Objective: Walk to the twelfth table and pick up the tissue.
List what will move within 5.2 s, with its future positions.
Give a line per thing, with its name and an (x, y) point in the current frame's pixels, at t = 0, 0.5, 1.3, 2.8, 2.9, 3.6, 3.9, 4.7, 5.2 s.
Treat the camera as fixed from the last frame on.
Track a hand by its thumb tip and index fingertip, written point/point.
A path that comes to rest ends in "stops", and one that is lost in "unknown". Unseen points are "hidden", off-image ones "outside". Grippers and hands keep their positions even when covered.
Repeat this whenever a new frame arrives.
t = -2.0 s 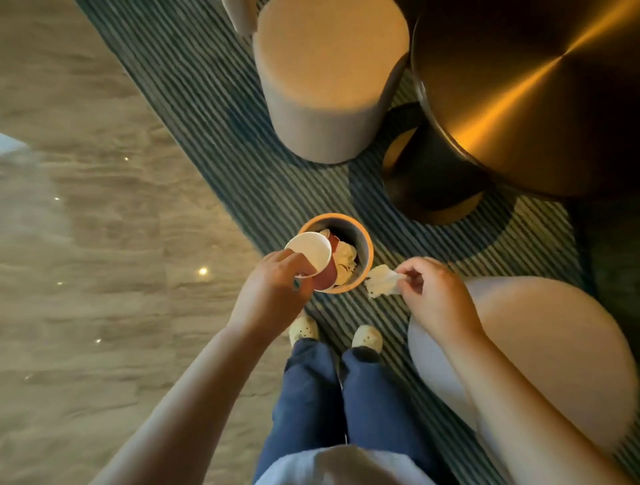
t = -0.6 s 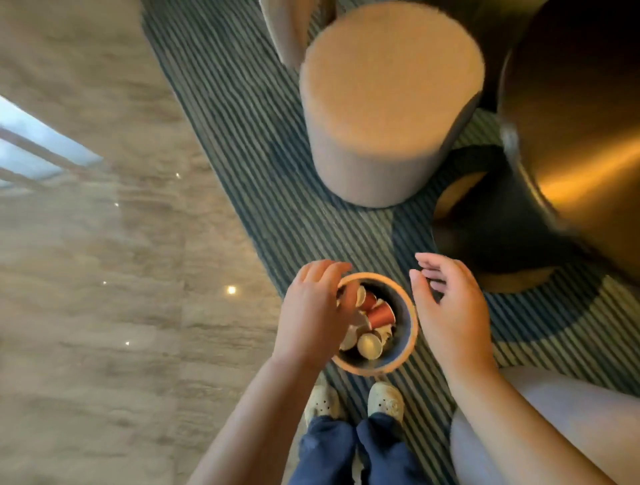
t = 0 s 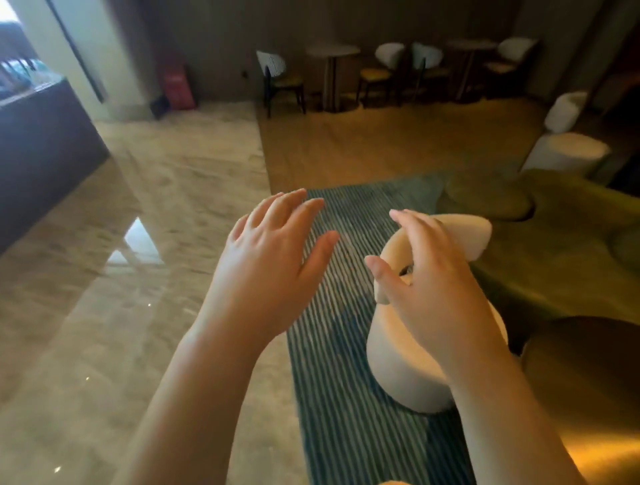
left hand: (337, 231)/(323, 197) (281, 119)/(286, 95) outside outside outside (491, 3)/outside (508, 0)/outside (563, 2)/outside (606, 4)/outside
right hand: (368, 254)/(387, 203) (313, 149)/(347, 109) (360, 10)/outside outside (452, 1)/outside (499, 2)/outside (516, 4)/outside (569, 5)/outside (613, 6)/(624, 0)

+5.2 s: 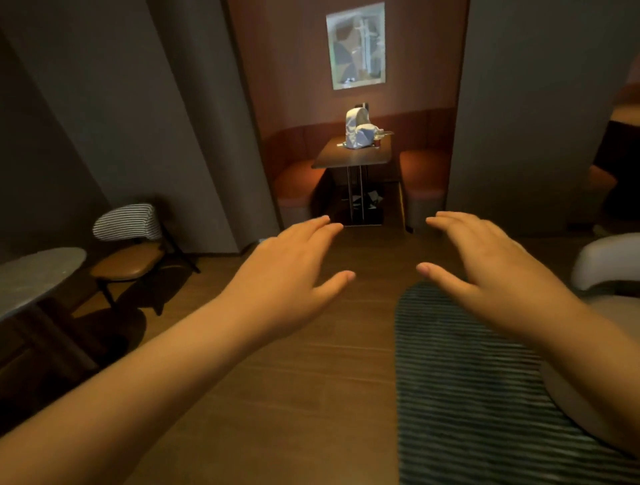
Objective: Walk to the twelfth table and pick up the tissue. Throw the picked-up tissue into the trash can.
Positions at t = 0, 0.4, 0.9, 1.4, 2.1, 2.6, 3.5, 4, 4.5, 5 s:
left hand: (360, 268)/(350, 207) (384, 177)/(379, 152) (460, 132)/(461, 119) (513, 104)/(515, 94) (574, 90)/(579, 82) (633, 82)/(638, 74) outside outside outside outside
right hand: (413, 265)/(421, 208) (422, 178)/(426, 153) (486, 134)/(495, 122) (534, 106)/(543, 96) (590, 90)/(605, 82) outside outside outside outside outside

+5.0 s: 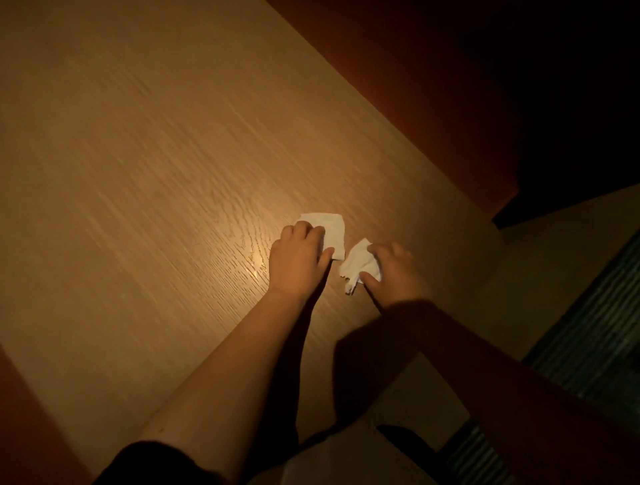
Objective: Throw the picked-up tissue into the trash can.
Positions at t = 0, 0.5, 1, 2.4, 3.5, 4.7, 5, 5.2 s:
folded white tissue: (326, 233) (295, 297) outside hidden hidden hidden hidden hidden
torn crumpled white tissue: (359, 263) (355, 292) outside hidden hidden hidden hidden hidden
left hand: (327, 248)/(319, 233) (290, 304)/(291, 291) unknown
right hand: (360, 272)/(367, 246) (360, 284)/(358, 282) outside unknown

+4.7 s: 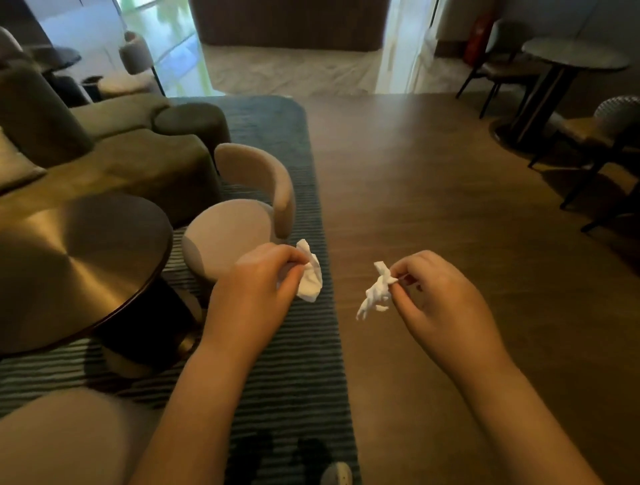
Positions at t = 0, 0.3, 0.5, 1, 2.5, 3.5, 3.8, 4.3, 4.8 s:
folded white tissue: (309, 271) (351, 171) (363, 131) (317, 81) (259, 2) outside outside outside outside
torn crumpled white tissue: (377, 291) (406, 189) (403, 142) (345, 78) (277, 6) outside outside outside outside
left hand: (304, 266)/(311, 259) (348, 166)/(353, 162) (359, 127)/(363, 124) (315, 78)/(316, 77) (258, 1)/(258, 0) outside outside outside outside
right hand: (386, 286)/(384, 285) (413, 184)/(412, 184) (408, 138)/(406, 139) (346, 76)/(344, 75) (278, 5)/(277, 4) outside outside outside outside

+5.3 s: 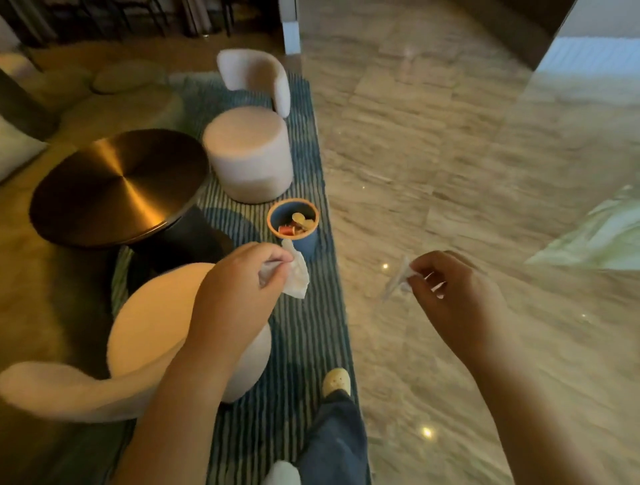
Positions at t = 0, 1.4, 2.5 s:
folded white tissue: (293, 270) (293, 63) (302, 131)
torn crumpled white tissue: (399, 279) (324, 48) (298, 133)
left hand: (287, 263)/(294, 258) (289, 61)/(288, 60) (299, 132)/(297, 134)
right hand: (410, 280)/(406, 274) (326, 43)/(323, 44) (294, 131)/(293, 134)

